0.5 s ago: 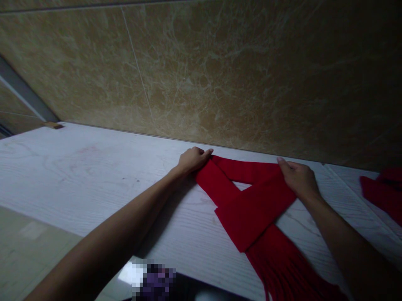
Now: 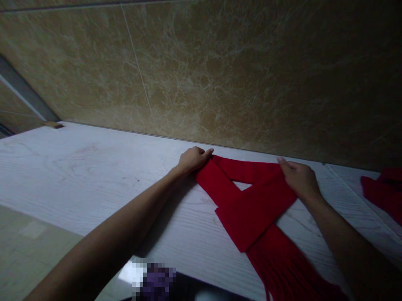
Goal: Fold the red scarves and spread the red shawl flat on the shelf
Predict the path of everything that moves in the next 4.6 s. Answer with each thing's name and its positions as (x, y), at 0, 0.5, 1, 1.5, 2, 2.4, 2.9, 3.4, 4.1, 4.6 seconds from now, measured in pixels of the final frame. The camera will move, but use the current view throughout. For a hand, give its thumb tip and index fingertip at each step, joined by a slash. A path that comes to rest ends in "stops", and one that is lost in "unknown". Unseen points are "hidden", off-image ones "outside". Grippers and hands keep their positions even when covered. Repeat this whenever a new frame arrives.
left hand: (212, 150)/(205, 163) (212, 150)/(205, 163) (212, 150)/(205, 163) (211, 149)/(203, 160) (229, 172)/(230, 161) (231, 172)/(230, 160) (266, 225)/(269, 199) (272, 235)/(279, 205) (270, 237)/(275, 209) (269, 236)/(274, 209)
right hand: (277, 158)/(280, 174) (277, 158)/(282, 174) (276, 158)/(280, 173) (278, 159)/(281, 173) (259, 169)/(256, 163) stops

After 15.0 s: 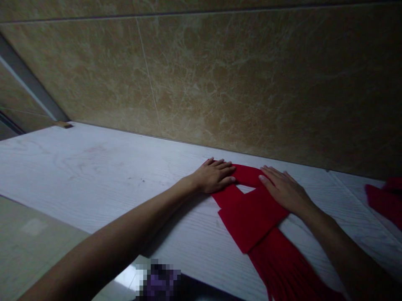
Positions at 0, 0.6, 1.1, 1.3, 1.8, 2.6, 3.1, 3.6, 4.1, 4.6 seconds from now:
left hand: (235, 180)/(236, 169) (235, 180)/(235, 169) (236, 180)/(236, 170) (236, 180)/(235, 170) (234, 174)/(236, 163) (234, 179)/(234, 167) (233, 179)/(234, 168) (223, 163)/(225, 157) (221, 164)/(223, 161) (220, 164)/(223, 162)
right hand: (261, 178)/(259, 170) (262, 178)/(259, 170) (261, 178)/(258, 170) (261, 177)/(258, 169) (271, 165)/(263, 156) (265, 174)/(260, 165) (246, 176)/(245, 160) (218, 207)/(217, 183) (210, 216)/(207, 193) (210, 213)/(208, 191)

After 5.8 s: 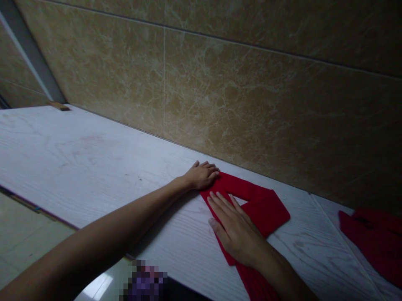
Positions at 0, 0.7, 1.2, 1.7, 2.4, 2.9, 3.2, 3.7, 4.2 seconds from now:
left hand: (218, 173)/(220, 171) (219, 173)/(220, 172) (219, 173)/(220, 172) (204, 150)/(203, 157) (201, 156)/(196, 156) (214, 161)/(201, 165) (213, 161)/(201, 165) (211, 160)/(201, 164) (209, 164)/(203, 170)
right hand: (209, 219)/(207, 199) (205, 222)/(206, 199) (205, 220)/(205, 198) (219, 216)/(221, 226) (231, 218)/(231, 242) (206, 228)/(205, 204) (204, 229)/(205, 201) (249, 189)/(243, 179) (279, 189)/(275, 191)

